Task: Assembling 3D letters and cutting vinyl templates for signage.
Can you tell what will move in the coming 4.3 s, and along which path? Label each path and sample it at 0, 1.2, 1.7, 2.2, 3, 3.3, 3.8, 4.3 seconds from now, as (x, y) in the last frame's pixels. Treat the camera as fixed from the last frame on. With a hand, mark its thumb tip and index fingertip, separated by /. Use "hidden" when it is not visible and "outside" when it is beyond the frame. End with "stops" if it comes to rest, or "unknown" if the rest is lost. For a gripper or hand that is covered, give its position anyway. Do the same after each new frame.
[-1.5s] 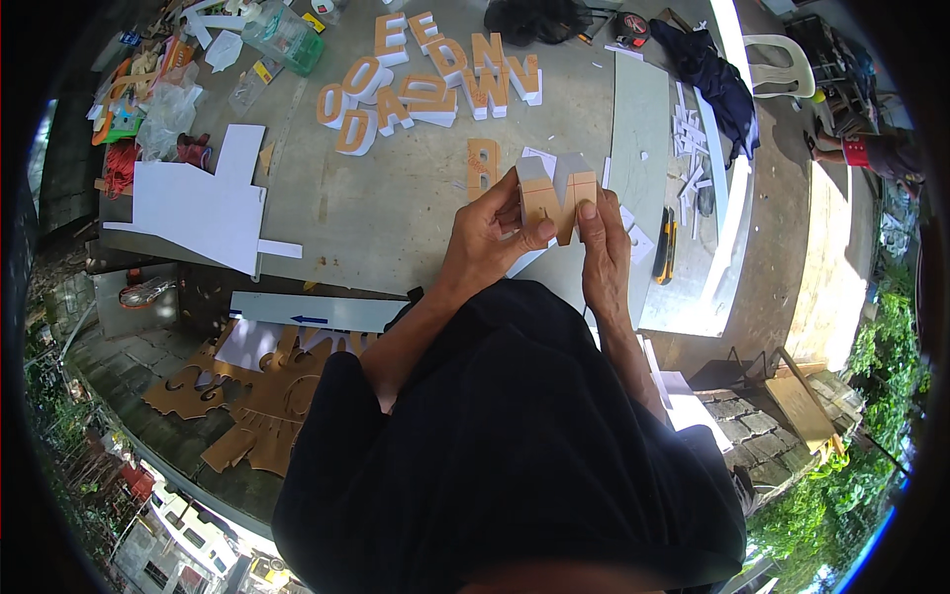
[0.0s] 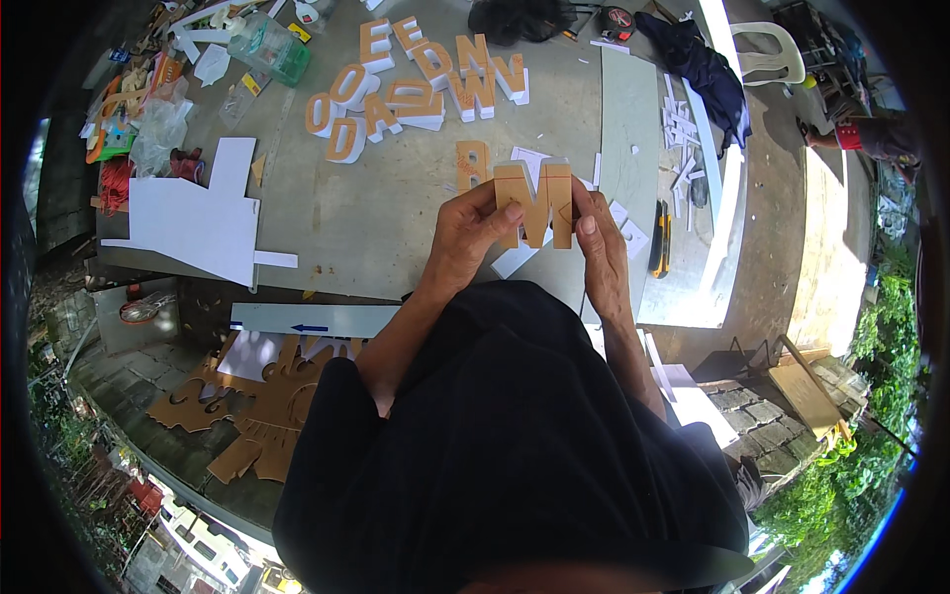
left hand: (515, 207)/(526, 191) (494, 199)/(519, 203) (499, 198)/(521, 203) (500, 204)/(519, 203) (514, 247)/(510, 176) (517, 251)/(513, 178) (518, 258)/(527, 182) (485, 198)/(516, 154)
right hand: (576, 218)/(571, 177) (542, 276)/(567, 163) (542, 272)/(567, 162) (542, 269)/(565, 162) (538, 246)/(558, 188) stops

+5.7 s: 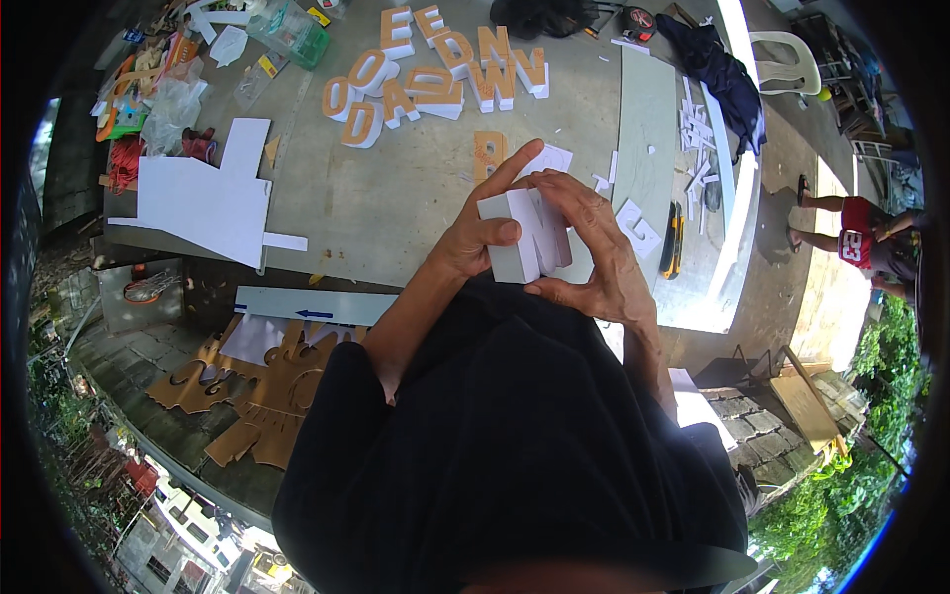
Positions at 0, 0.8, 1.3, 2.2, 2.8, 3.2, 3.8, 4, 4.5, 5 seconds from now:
3D letter M, brown face and white sides: (525, 235) (524, 245) (519, 243) (499, 206) (507, 204) (508, 206) (507, 210) (505, 209) (499, 190) (509, 185)
left hand: (517, 227)/(536, 148) (511, 238)/(552, 166) (497, 234)/(552, 166) (509, 232)/(512, 143) (542, 248)/(522, 136) (544, 261)/(524, 139) (537, 245)/(531, 161) (527, 233)/(521, 162) (519, 183)/(505, 145) (525, 162)/(498, 143)
right hand: (527, 294)/(540, 190) (521, 300)/(522, 200) (511, 296)/(514, 199) (521, 265)/(541, 201) (529, 263)/(547, 203) (529, 271)/(544, 206) (522, 269)/(540, 208) (519, 260)/(536, 209) (509, 236)/(534, 185) (516, 219)/(539, 179)

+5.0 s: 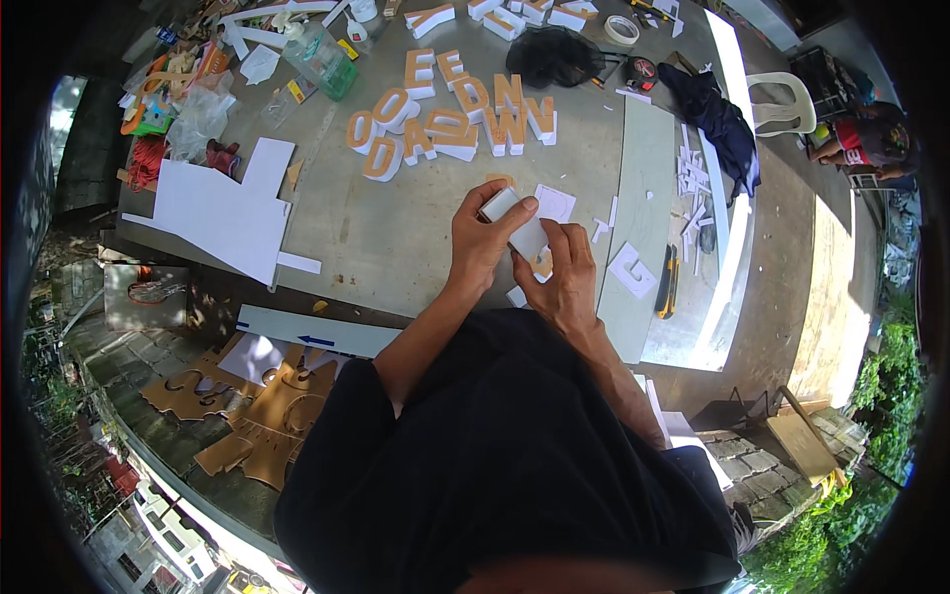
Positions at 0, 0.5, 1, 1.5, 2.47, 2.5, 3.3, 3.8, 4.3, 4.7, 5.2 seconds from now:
3D letter M, brown face and white sides: (517, 224) (559, 223) (553, 232) (552, 224) (544, 220) (544, 219) (546, 216) (551, 231) (570, 231) stops
left hand: (532, 203)/(508, 185) (529, 227)/(531, 199) (520, 224)/(526, 197) (538, 272)/(526, 185) (530, 266)/(515, 186) (531, 265)/(515, 185) (531, 263)/(512, 183) (529, 266)/(522, 186) (542, 256)/(526, 187) stops
right hand: (521, 256)/(544, 219) (591, 241)/(571, 242) (588, 248)/(569, 256) (580, 242)/(564, 251) (559, 253)/(571, 225) (555, 255)/(570, 224) (566, 250)/(579, 221) (577, 249)/(576, 235) (595, 260)/(597, 233) (595, 263)/(599, 234) (587, 265)/(596, 226)

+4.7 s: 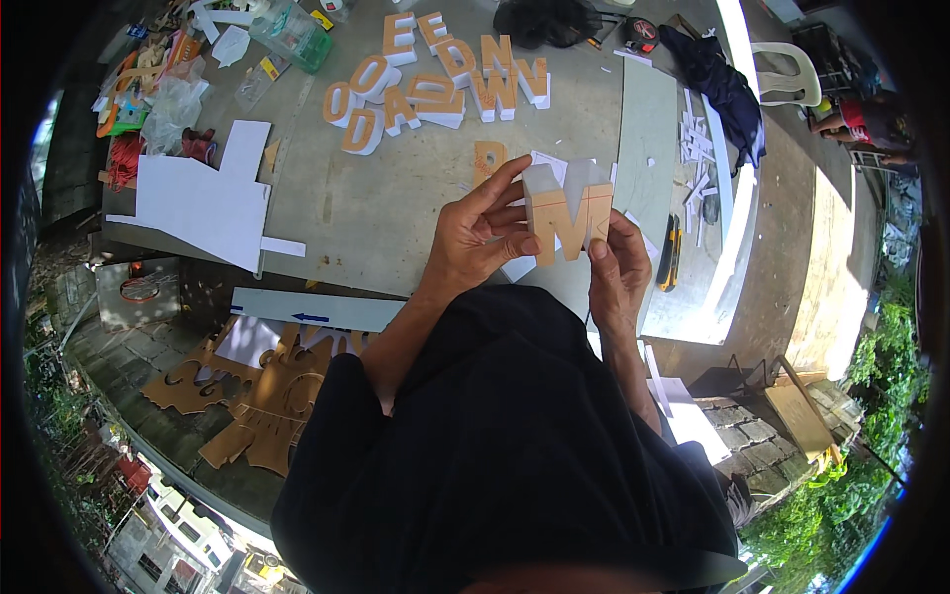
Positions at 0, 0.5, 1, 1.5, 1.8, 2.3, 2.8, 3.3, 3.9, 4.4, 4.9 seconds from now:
3D letter M, brown face and white sides: (568, 212) (567, 210) (564, 208) (553, 214) (554, 220) (558, 217) (560, 216) (556, 220) (528, 233) (570, 191) (582, 117)
left hand: (541, 247)/(522, 154) (537, 243)/(520, 155) (530, 235)/(518, 154) (523, 223)/(519, 160) (522, 222)/(526, 173) (525, 217)/(528, 175) (525, 217)/(529, 176) (523, 222)/(528, 181) (503, 238)/(500, 195) (469, 203)/(465, 187) (441, 207)/(430, 187)
right hand: (596, 242)/(600, 208) (587, 244)/(596, 200) (585, 246)/(594, 200) (572, 285)/(590, 187) (565, 286)/(586, 178) (566, 285)/(586, 182) (565, 282)/(587, 180) (558, 275)/(581, 187) (542, 249)/(543, 213) (582, 196)/(577, 181) (589, 116)/(593, 119)

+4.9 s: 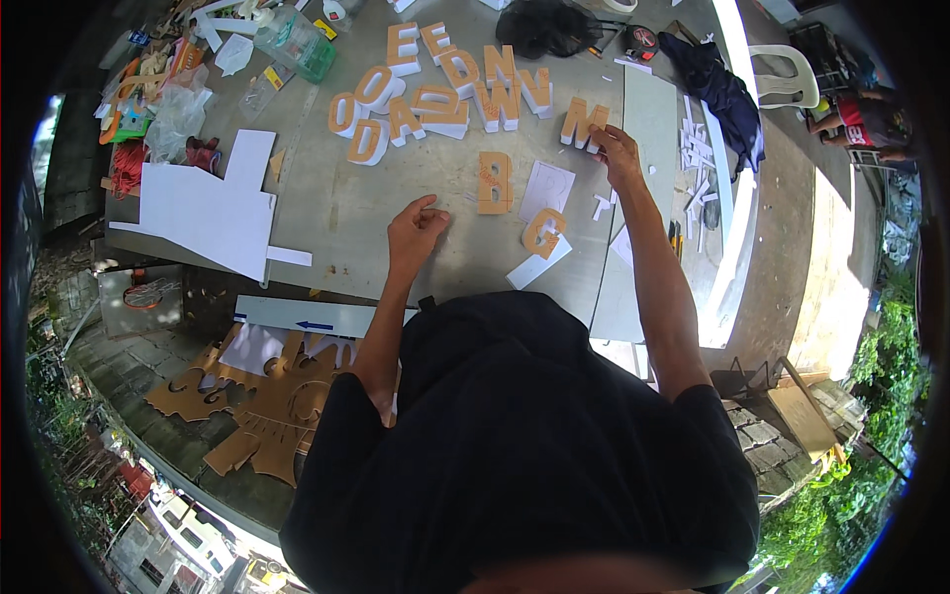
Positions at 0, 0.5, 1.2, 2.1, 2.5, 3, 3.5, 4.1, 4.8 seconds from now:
yellow and black utility knife: (675, 238) (675, 238) (675, 238) (675, 238) (675, 238) (675, 238) (757, 288) (751, 285) (744, 321)
white letter G template sheet: (623, 249) (623, 249) (623, 249) (623, 249) (623, 249) (623, 249) (623, 249) (710, 277) (706, 276)
left hand: (446, 217)/(435, 197) (512, 222)/(470, 164) (503, 219)/(471, 172) (525, 236)/(529, 230) (529, 244)/(525, 228) (519, 243)/(519, 223) (611, 266)/(626, 236) (623, 265)/(619, 210) (619, 256)/(632, 222)
right hand: (591, 124)/(594, 127) (585, 115)/(587, 123) (532, 260)/(563, 205) (530, 255)/(557, 205) (548, 255)/(566, 215) (637, 276)/(658, 253) (666, 271)/(684, 256) (654, 266)/(671, 245) (656, 282)/(655, 277)

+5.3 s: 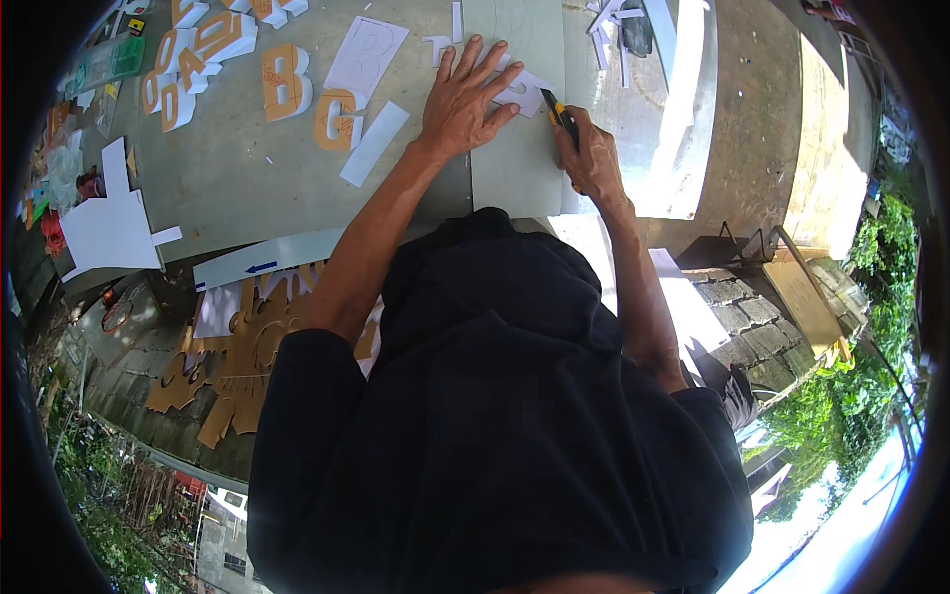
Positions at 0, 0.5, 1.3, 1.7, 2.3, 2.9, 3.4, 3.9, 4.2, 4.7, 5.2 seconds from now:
yellow and black utility knife: (563, 122) (558, 119) (556, 116) (556, 114) (552, 106) stops

